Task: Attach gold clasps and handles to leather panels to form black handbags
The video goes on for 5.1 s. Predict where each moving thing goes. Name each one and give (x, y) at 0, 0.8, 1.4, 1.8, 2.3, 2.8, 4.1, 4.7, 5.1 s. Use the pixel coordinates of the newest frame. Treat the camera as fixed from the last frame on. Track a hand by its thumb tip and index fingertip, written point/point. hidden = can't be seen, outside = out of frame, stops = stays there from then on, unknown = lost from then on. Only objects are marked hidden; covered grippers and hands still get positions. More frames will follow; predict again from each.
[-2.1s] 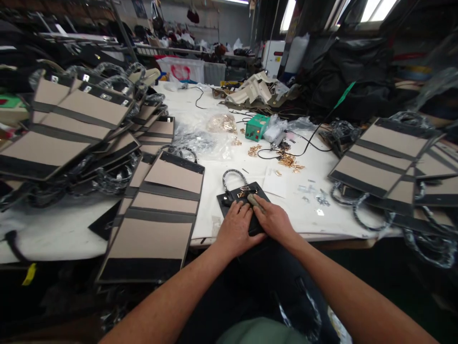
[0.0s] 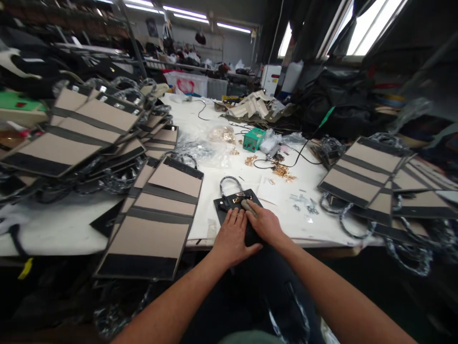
black handbag panel with gold clasps and beige lining: (248, 244) (256, 231) (254, 225) (257, 229) (286, 261) (273, 261) (249, 201) (245, 200) (243, 198)
awl with tape-wrapped handle: (248, 206) (258, 181) (259, 180) (257, 180) (322, 185) (410, 279) (293, 225) (282, 243) (279, 246)
left hand: (261, 245)/(249, 213) (260, 242)/(249, 213) (258, 238)/(248, 214) (260, 239)/(248, 213) (251, 238)/(235, 226) (294, 208)/(272, 199) (259, 243)/(261, 240) (258, 244)/(269, 236) (258, 243)/(266, 240)
right hand: (248, 212)/(247, 200) (253, 184)/(254, 183) (252, 184)/(254, 183) (252, 184)/(253, 185) (302, 191)/(300, 188) (363, 269)/(368, 268) (282, 228)/(281, 222) (278, 247)/(274, 232) (277, 249)/(272, 233)

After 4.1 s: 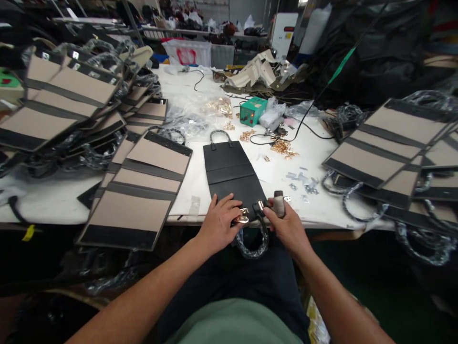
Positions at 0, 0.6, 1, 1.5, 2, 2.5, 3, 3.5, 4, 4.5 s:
awl with tape-wrapped handle: (279, 205) (266, 226) (264, 229) stops
left hand: (240, 223)/(243, 220) (239, 223)/(252, 217) (238, 223)/(249, 220) stops
right hand: (265, 208)/(268, 202) (259, 228)/(258, 212) stops

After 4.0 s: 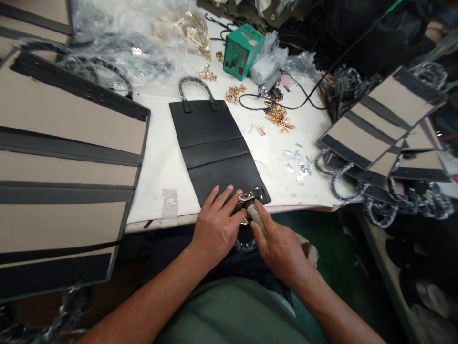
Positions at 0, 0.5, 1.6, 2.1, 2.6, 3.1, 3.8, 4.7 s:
black handbag panel with gold clasps and beige lining: (215, 153) (214, 153) (212, 155) (211, 158) (230, 177) (314, 190) hidden outside
awl with tape-wrapped handle: (258, 220) (259, 221) (257, 214) (254, 212) (288, 185) (292, 188) (299, 191) (299, 191)
left hand: (240, 215)/(247, 213) (238, 215)/(246, 213) (240, 218)/(245, 215) (239, 219)/(246, 214) (235, 212)/(228, 195) (312, 264)/(287, 221) unknown
right hand: (255, 225)/(256, 201) (258, 225)/(256, 202) (254, 222)/(256, 199) (252, 220)/(254, 198) (296, 189)/(299, 171) (337, 238)/(302, 193) unknown

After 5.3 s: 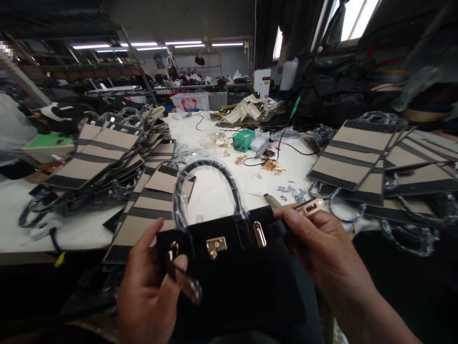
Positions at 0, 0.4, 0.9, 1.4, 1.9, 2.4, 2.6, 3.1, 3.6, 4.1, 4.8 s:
black handbag panel with gold clasps and beige lining: (233, 296) (236, 225) (236, 231) (235, 230) (237, 227) (236, 227) (236, 226) (235, 227) (233, 231) stops
left hand: (189, 246)/(164, 219) (210, 192)/(213, 192) (212, 198)/(215, 196) (216, 198)/(220, 197) (211, 201)/(215, 198) (215, 201)/(218, 198) (216, 200)/(219, 197) (213, 203)/(217, 199) (213, 205)/(217, 200) (213, 206)/(217, 200) (204, 210)/(208, 203)
right hand: (282, 209)/(272, 210) (253, 183)/(253, 187) (253, 193)/(254, 196) (241, 198)/(235, 195) (254, 192)/(260, 176) (256, 196)/(252, 195) (253, 199)/(250, 197) (245, 197)/(251, 202) (243, 198)/(249, 209) (245, 198)/(249, 209) (250, 206)/(252, 205)

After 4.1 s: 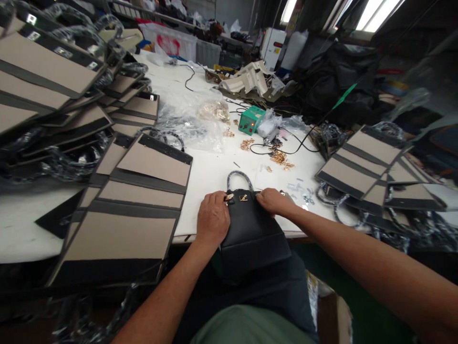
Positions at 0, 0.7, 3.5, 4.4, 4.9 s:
black handbag panel with gold clasps and beige lining: (253, 237) (242, 230) (123, 165) outside outside
beige-lined handbag panel with dark stripes and handles: (130, 207) (130, 207) hidden (144, 215) (150, 224)
left hand: (224, 204)/(228, 197) (230, 221)/(239, 212) outside (84, 290)/(62, 264) (32, 301)/outside
right hand: (258, 196)/(261, 209) (284, 216)/(278, 211) unknown

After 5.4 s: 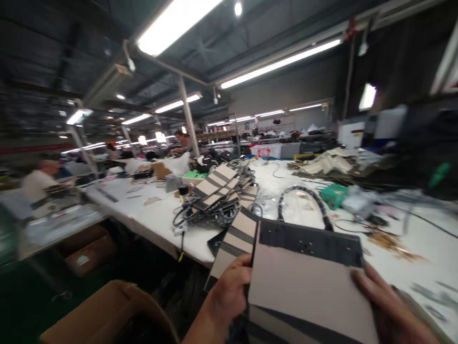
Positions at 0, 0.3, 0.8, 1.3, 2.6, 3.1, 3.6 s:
beige-lined handbag panel with dark stripes and handles: (308, 311) outside outside outside (308, 335) (307, 329) (310, 330)
left hand: (269, 278)/(275, 271) (290, 271)/(289, 271) (290, 276)/(279, 248) (355, 300)/(365, 293) (355, 315)/(352, 295) (355, 319)/(351, 296) (355, 320)/(352, 296)
right hand: (359, 280)/(345, 263) (413, 311)/(386, 274) outside/(395, 299) outside (370, 308)/(359, 293) (371, 312)/(358, 294) (387, 311)/(369, 291)

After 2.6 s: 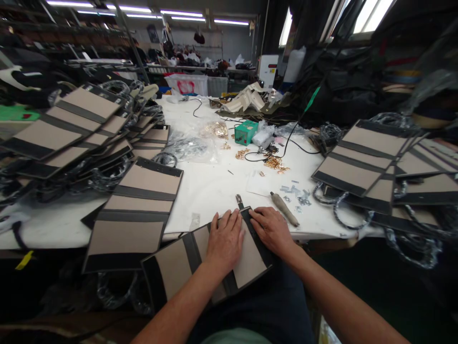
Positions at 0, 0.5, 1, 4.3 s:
right hand: (253, 218)/(248, 211) (253, 220)/(248, 211) (261, 216)/(254, 208) (250, 231)/(249, 230)

